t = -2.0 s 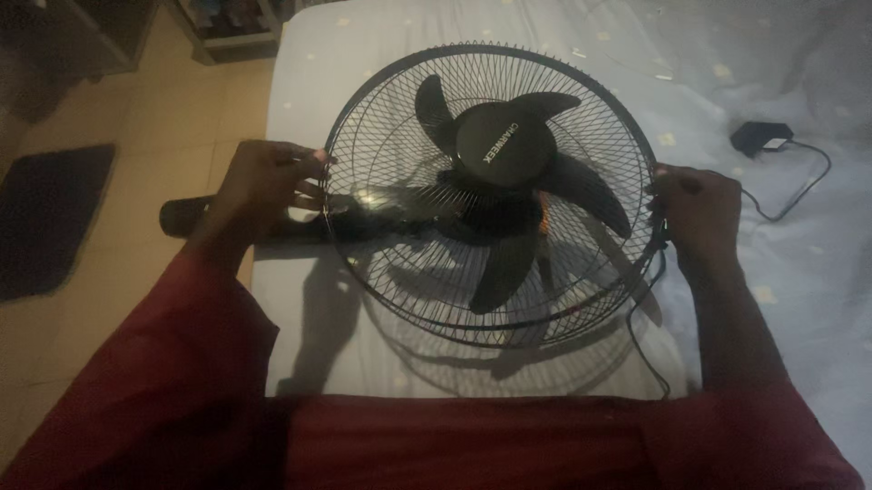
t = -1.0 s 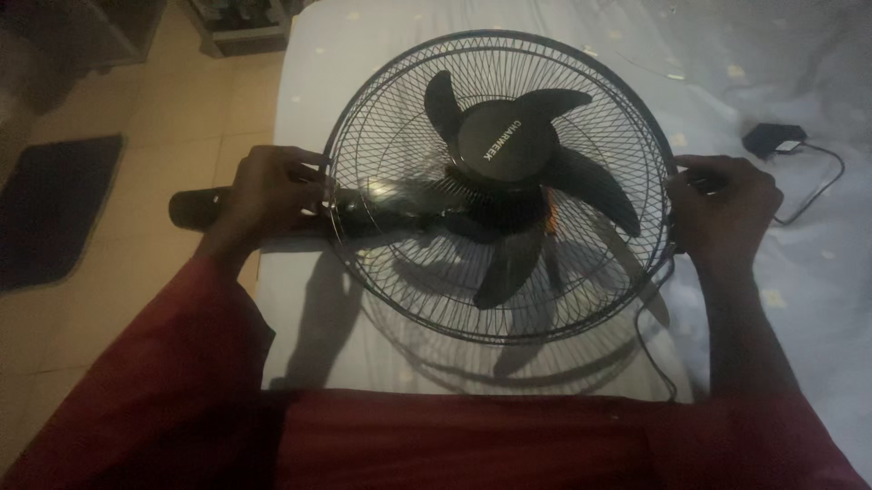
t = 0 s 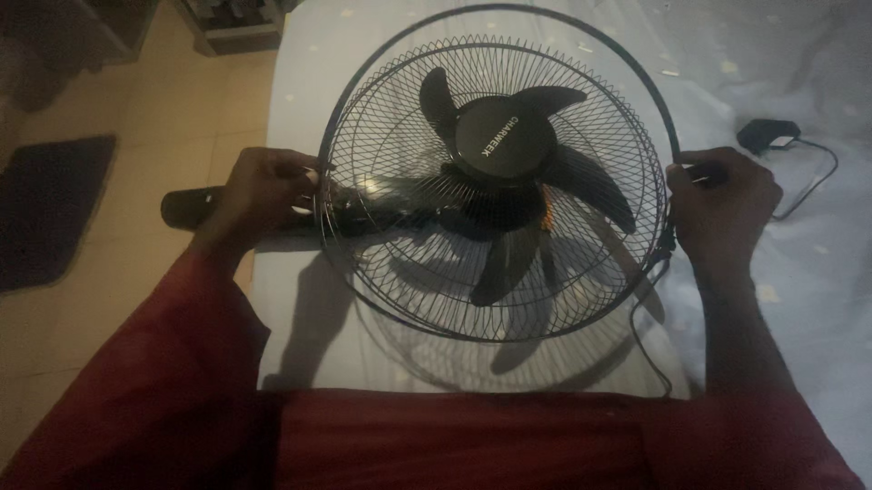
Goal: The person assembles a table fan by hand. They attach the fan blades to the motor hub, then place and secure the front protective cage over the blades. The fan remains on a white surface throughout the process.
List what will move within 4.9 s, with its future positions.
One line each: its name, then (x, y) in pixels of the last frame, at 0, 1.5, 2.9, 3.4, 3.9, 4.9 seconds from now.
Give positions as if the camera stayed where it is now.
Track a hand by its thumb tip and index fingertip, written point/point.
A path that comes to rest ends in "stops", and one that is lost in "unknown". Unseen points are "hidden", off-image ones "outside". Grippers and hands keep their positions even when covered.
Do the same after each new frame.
black cage retaining ring: (497, 173) (499, 183) (490, 161) (514, 180) (517, 169) (510, 172)
left hand: (313, 175)/(326, 170) (318, 140)/(327, 152) (301, 139)/(328, 137) (324, 129)/(342, 144) (330, 121)/(339, 125) (330, 122)/(329, 126)
right hand: (679, 171)/(683, 163) (667, 175)/(671, 169) (669, 173)/(662, 174) (680, 166)/(671, 154) (678, 171)/(663, 170) (676, 173)/(685, 174)

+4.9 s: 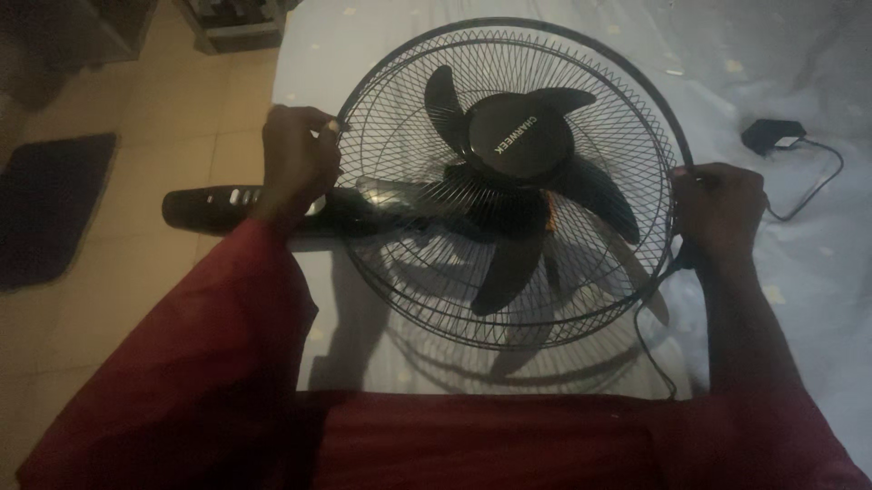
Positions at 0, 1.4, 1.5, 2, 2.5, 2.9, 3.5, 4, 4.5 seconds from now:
front wire fan cage with logo cap: (518, 135) (523, 130) (524, 130) (522, 137) (521, 152) (520, 160) (522, 143) (515, 135) (515, 143)
black cage retaining ring: (514, 171) (508, 180) (509, 180) (508, 181) (509, 189) (505, 192) (506, 182) (500, 177) (505, 183)
left hand: (334, 120)/(333, 124) (335, 128)/(344, 125) (336, 127)/(347, 118) (336, 133)/(353, 126) (340, 142)/(359, 127) (343, 134)/(357, 125) (339, 143)/(352, 119) (340, 143)/(345, 122) (343, 171)/(346, 135)
right hand: (678, 173)/(687, 175) (676, 175)/(666, 165) (664, 201)/(670, 197) (693, 199)/(674, 190) (671, 269)/(654, 233) (657, 290)/(639, 267) (675, 235)/(656, 239) (659, 221)/(655, 197) (668, 224)/(658, 203)

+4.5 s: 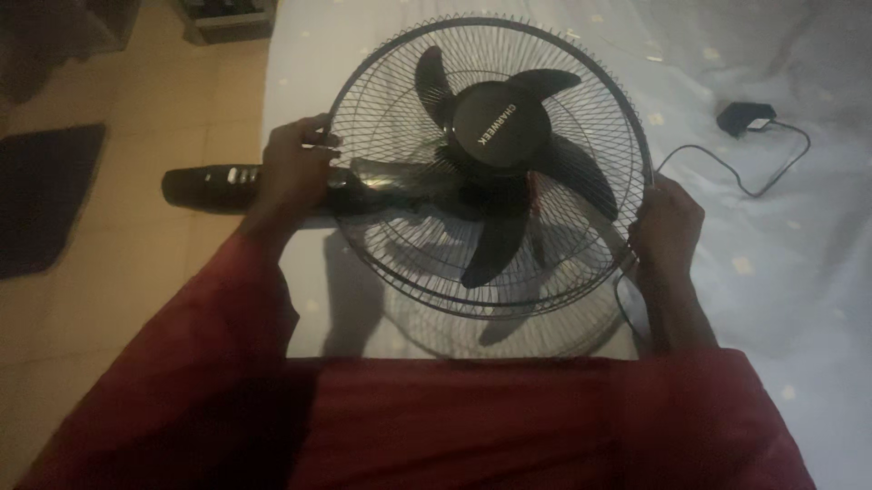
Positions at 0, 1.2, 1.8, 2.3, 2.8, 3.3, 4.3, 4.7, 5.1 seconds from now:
black table fan body with blades: (436, 189) (442, 198) (433, 202) stops
front wire fan cage with logo cap: (499, 124) (509, 129) (502, 134) (505, 141) (510, 145) (512, 154) stops
left hand: (329, 152)/(332, 117) (334, 173)/(350, 164) (335, 206)/(357, 209) (358, 227)/(365, 215) (364, 240)/(366, 217) (360, 253)/(350, 226) (368, 271)/(372, 257) (370, 264)/(364, 253) (390, 278)/(368, 264)
right hand: (645, 202)/(636, 182) (649, 231)/(645, 219) (639, 238)/(632, 224) (624, 256)/(612, 253) (606, 297)/(597, 293) (577, 338)/(566, 316) (596, 340)/(562, 320) (582, 352)/(551, 337) (548, 329)/(535, 322)

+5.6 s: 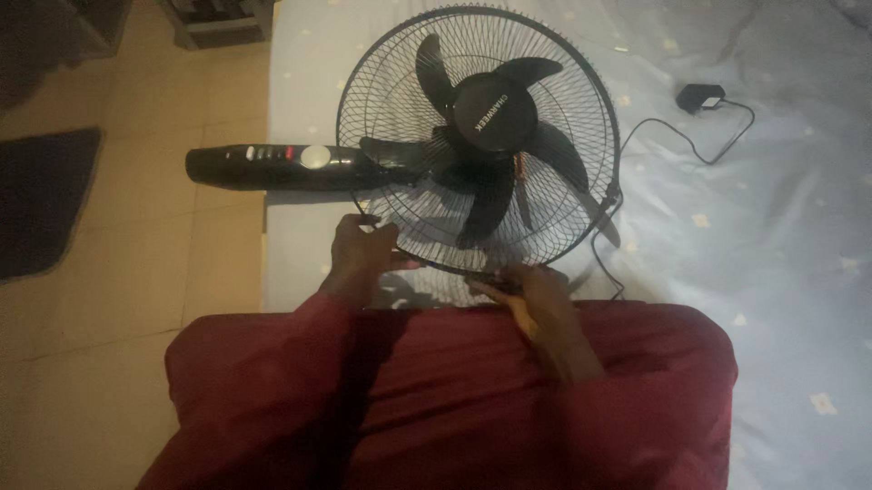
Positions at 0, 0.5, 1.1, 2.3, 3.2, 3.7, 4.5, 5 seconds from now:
black table fan body with blades: (433, 163) (432, 157) (434, 160) (435, 159) (434, 158) (430, 151) (439, 149) (442, 143)
front wire fan cage with logo cap: (492, 112) (490, 94) (491, 100) (491, 100) (486, 104) (478, 98) (489, 116) (491, 121)
left hand: (399, 230)/(378, 221) (403, 211)/(379, 206) (393, 237)/(374, 212) (368, 205)/(359, 190) (356, 33)/(362, 39) (365, 16)/(361, 31) (389, 3)/(398, 20) outside
right hand: (507, 264)/(491, 267) (508, 250)/(518, 247) (489, 266)/(485, 267) (509, 262)/(524, 257) (594, 75)/(591, 82) (573, 52)/(571, 56) (560, 12)/(563, 28) (566, 4)/(566, 31)

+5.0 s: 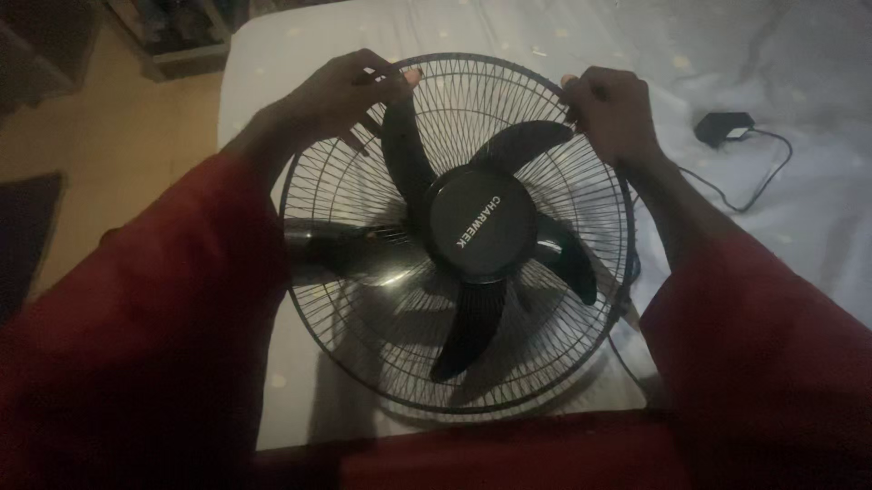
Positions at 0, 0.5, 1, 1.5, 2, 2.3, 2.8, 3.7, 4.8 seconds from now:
front wire fan cage with logo cap: (480, 220) (479, 225) (482, 232) (476, 208) (470, 202) (471, 203) (477, 188) (479, 196) (483, 188)
left hand: (413, 76)/(393, 77) (405, 86)/(406, 59) (420, 99)/(418, 54) (402, 97)/(365, 107) (384, 93)/(357, 76) (380, 112)/(357, 81) (369, 106)/(353, 74) (292, 135)/(320, 134) (355, 281)/(370, 264)
right hand: (569, 77)/(570, 105) (527, 67)/(523, 56) (490, 80)/(493, 59) (661, 204)/(635, 215) (642, 287)/(624, 279) (637, 267)/(630, 253) (640, 242)/(629, 229) (651, 213)/(631, 226) (644, 237)/(619, 238)

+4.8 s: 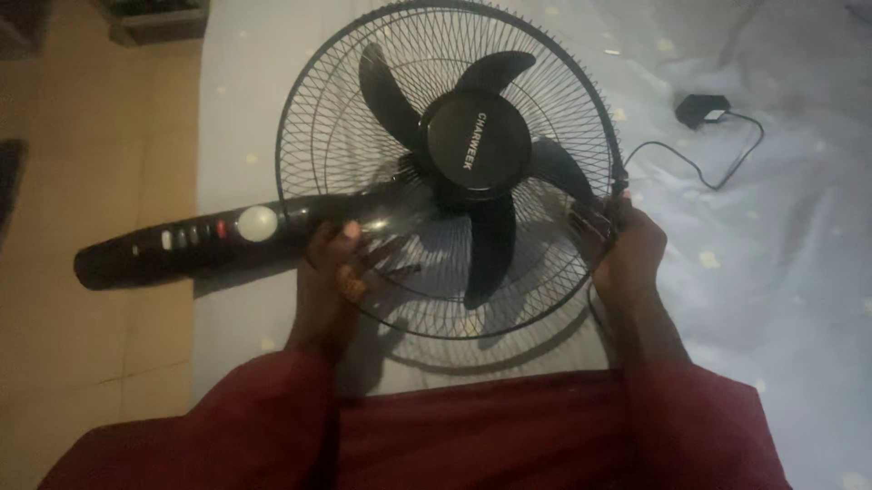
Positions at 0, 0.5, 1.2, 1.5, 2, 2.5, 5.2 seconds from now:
front wire fan cage with logo cap: (477, 142) (476, 126) (480, 124) (481, 127) (480, 131) (480, 129) (482, 174)
left hand: (355, 227)/(368, 216) (364, 240)/(369, 210) (279, 105)/(310, 107) (269, 142)/(299, 128) (269, 154)/(301, 133) (264, 142)/(294, 133) unknown
right hand: (630, 192)/(606, 194) (641, 166)/(614, 180) (645, 169)/(616, 150) (646, 150)/(624, 137) (645, 151)/(619, 134) (643, 162)/(625, 150) (620, 152)/(605, 157)

